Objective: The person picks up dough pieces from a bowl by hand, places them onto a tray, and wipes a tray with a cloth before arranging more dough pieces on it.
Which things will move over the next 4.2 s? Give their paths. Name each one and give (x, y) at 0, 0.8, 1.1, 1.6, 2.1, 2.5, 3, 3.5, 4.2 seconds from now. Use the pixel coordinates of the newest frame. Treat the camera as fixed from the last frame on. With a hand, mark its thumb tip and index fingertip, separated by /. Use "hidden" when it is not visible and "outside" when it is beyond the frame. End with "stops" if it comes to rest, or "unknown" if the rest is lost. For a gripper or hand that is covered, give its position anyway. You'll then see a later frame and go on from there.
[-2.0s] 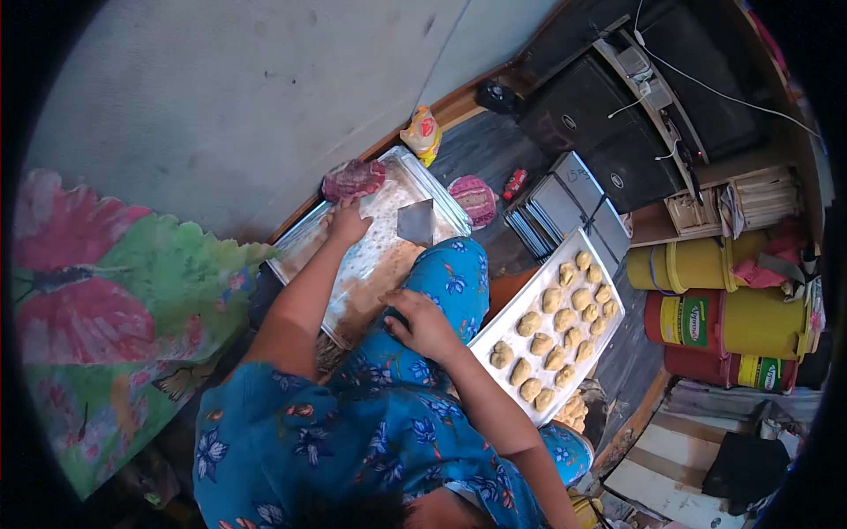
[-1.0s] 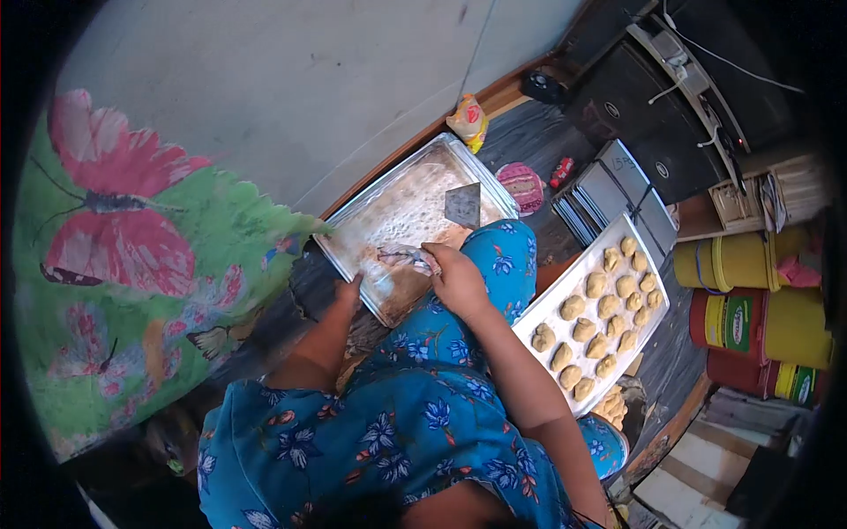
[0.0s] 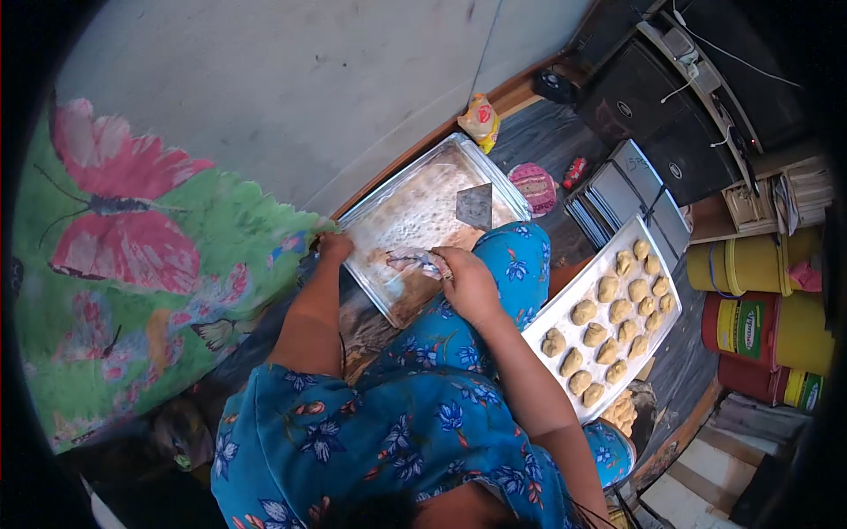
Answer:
pink patterned cloth: (416, 261) (417, 262) (423, 259) (432, 233) (503, 257) (566, 259) (605, 267) (522, 134) (565, 125)
stained metal baking tray: (423, 225) (421, 228) (422, 217) (423, 207) (475, 248) (494, 240) (518, 169) (506, 193) (476, 174)
left hand: (347, 241)/(336, 226) (351, 242)/(334, 240) (338, 237)/(332, 245) (337, 195)/(310, 202) (446, 315)/(427, 311) (328, 237)/(321, 229) (415, 199)/(438, 165) (362, 221)/(419, 196) (287, 246)/(355, 204)
right hand: (447, 274)/(438, 249) (449, 276)/(442, 252) (453, 273)/(448, 253) (457, 258)/(460, 241) (498, 237)/(483, 234) (539, 263)/(538, 251) (647, 281)/(624, 252) (531, 174)/(553, 133) (570, 117)/(588, 89)

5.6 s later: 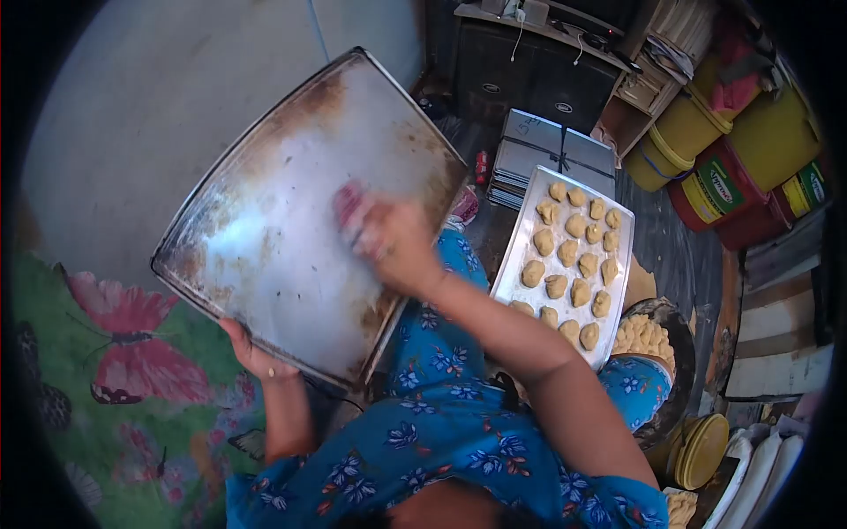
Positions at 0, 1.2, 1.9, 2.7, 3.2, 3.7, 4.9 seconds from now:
pink patterned cloth: (355, 214) hidden (370, 262) stops
stained metal baking tray: (311, 225) (501, 203) (575, 246) (563, 269) stops
left hand: (220, 325)/(244, 281) (510, 314)/(511, 257) (509, 238)/(512, 237) (509, 268)/(499, 256) (398, 209)/(394, 201) (407, 280)/(402, 268) (421, 254)/(408, 256)
right hand: (370, 244)/(362, 232) (610, 172)/(526, 150) (646, 284)/(644, 266) (616, 304)/(625, 297) (613, 248)/(647, 228) unknown

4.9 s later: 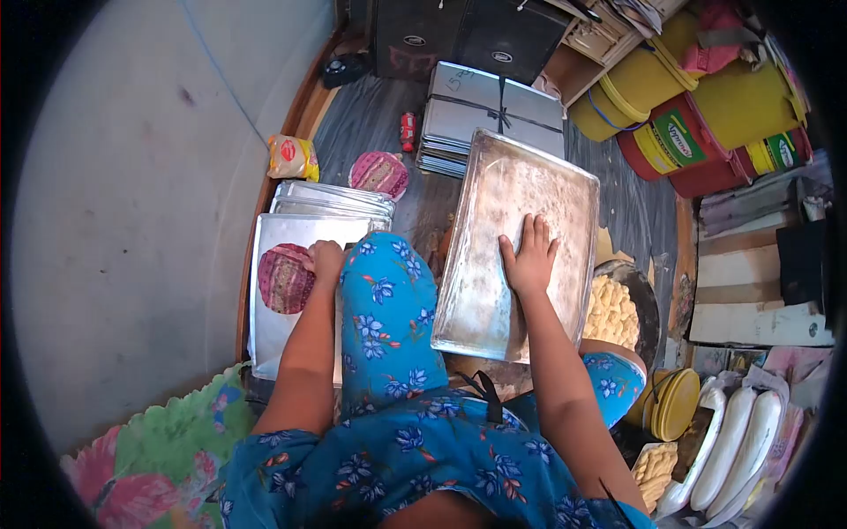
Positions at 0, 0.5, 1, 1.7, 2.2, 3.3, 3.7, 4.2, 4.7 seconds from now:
flat metal scraper: hidden (371, 244) (547, 309) (508, 342) (493, 352) (519, 336) (540, 170) (326, 225) (317, 233)
left hand: (350, 249)/(336, 252) (366, 263)/(353, 284) (541, 389)/(548, 353) (448, 227)/(445, 220) (455, 240)/(447, 223) (454, 254)/(449, 226) (446, 241)/(443, 213) (294, 301)/(277, 281) (276, 291)/(278, 293)
right hand: (503, 239)/(533, 216) (481, 287)/(499, 232) (533, 348)/(521, 329) (516, 370)/(514, 352) (484, 382)/(482, 341) (519, 360)/(516, 323) (549, 183)/(544, 160) (324, 228)/(321, 198) (334, 239)/(341, 211)

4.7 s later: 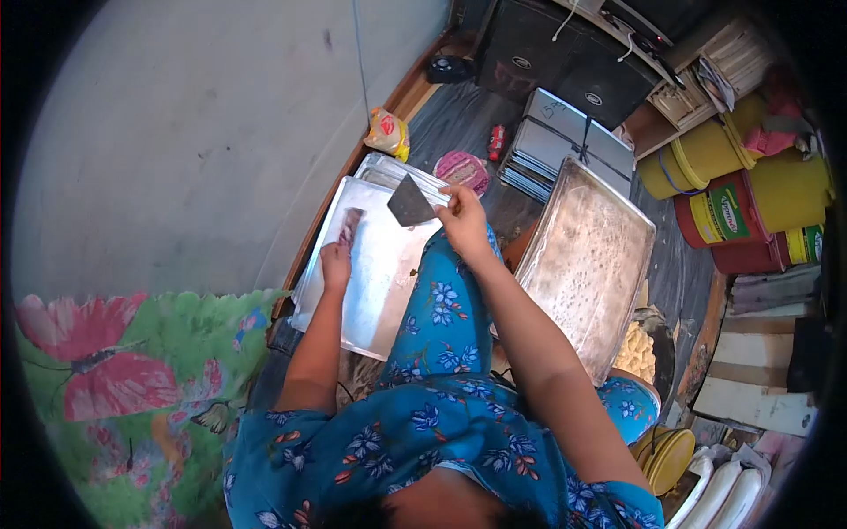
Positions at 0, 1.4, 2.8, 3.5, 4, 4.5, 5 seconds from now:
pink patterned cloth: (349, 229) (436, 212) (588, 210) (623, 329) (566, 192) (659, 232) (590, 184)
flat metal scraper: (412, 202) hidden (430, 206) stops
left hand: (344, 247)/(345, 250) (433, 176)/(478, 164) (534, 238)/(525, 240) (545, 237)/(540, 204) stops
right hand: (433, 210)/(444, 188) (427, 239)/(441, 199) (572, 207)/(586, 191) (610, 329)/(634, 330) (550, 193)/(568, 176) (650, 225)/(667, 234) (571, 174)/(593, 170)

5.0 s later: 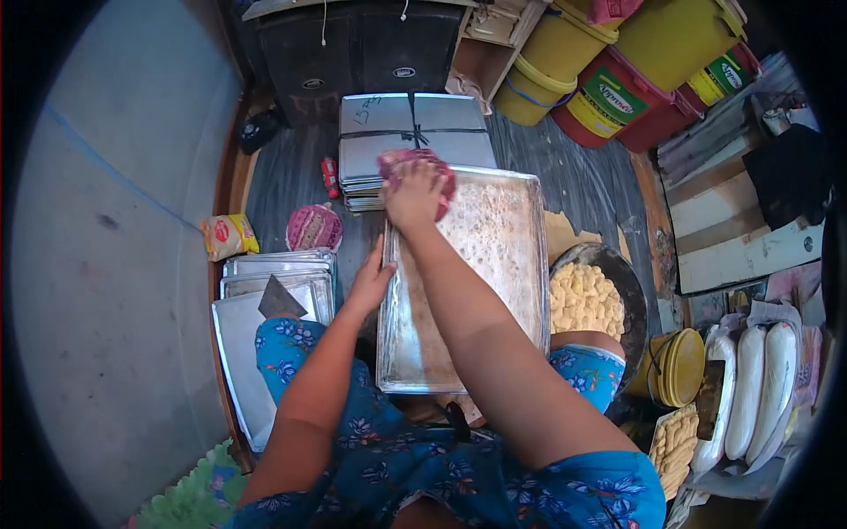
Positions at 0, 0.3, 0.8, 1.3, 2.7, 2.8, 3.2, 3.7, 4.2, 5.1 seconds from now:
pink patterned cloth: (417, 179) (445, 177) (537, 248) (517, 304) (573, 376) (566, 373) (568, 375) (557, 374) (552, 370) (626, 247)
left hand: (394, 264)/(378, 235) (396, 265)/(378, 237) (395, 264)/(379, 235) (396, 264)/(381, 235) (507, 415)/(507, 400) (489, 345)/(483, 327) (517, 451)/(516, 438) (375, 261)/(348, 232) (419, 229)/(393, 200) (541, 204)/(540, 176)
right hand: (388, 183)/(414, 161) (424, 188)/(434, 164) (519, 262)/(537, 239) (493, 319)/(518, 290) (608, 390)/(592, 364) (603, 384)/(584, 362) (606, 383)/(587, 359) (592, 381)/(574, 361) (589, 374)/(568, 353) (653, 247)/(631, 233)

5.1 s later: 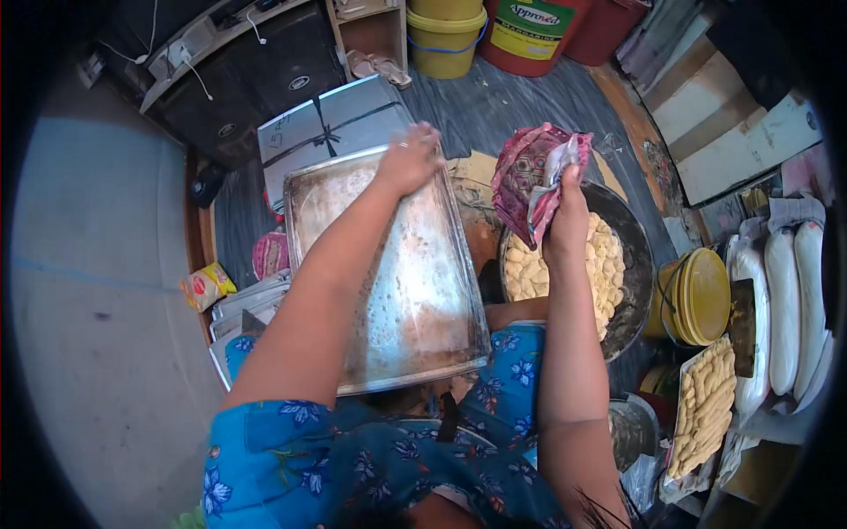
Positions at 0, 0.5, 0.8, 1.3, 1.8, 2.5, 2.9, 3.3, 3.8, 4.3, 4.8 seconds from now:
pink patterned cloth: (539, 180) (528, 183) (441, 217) (207, 372) (230, 495) stops
left hand: (441, 161)/(434, 131) (228, 267)/(243, 262) (179, 377)/(195, 348) (322, 463)/(293, 442) (301, 447)/(271, 427) (300, 378)/(262, 339) (190, 352)/(203, 326) (170, 394)/(191, 360) (178, 406)/(201, 377) (178, 415)/(202, 391) (238, 432)/(214, 404)
right hand: (575, 167)/(548, 158) (559, 166)/(535, 167) (487, 182)/(458, 166) (208, 342)/(214, 329) (223, 370)/(200, 393) (272, 346)/(236, 348) (235, 438)/(223, 414) (238, 419)/(250, 428) (239, 398)/(257, 418) (249, 384)/(254, 427) (240, 399)/(219, 421)

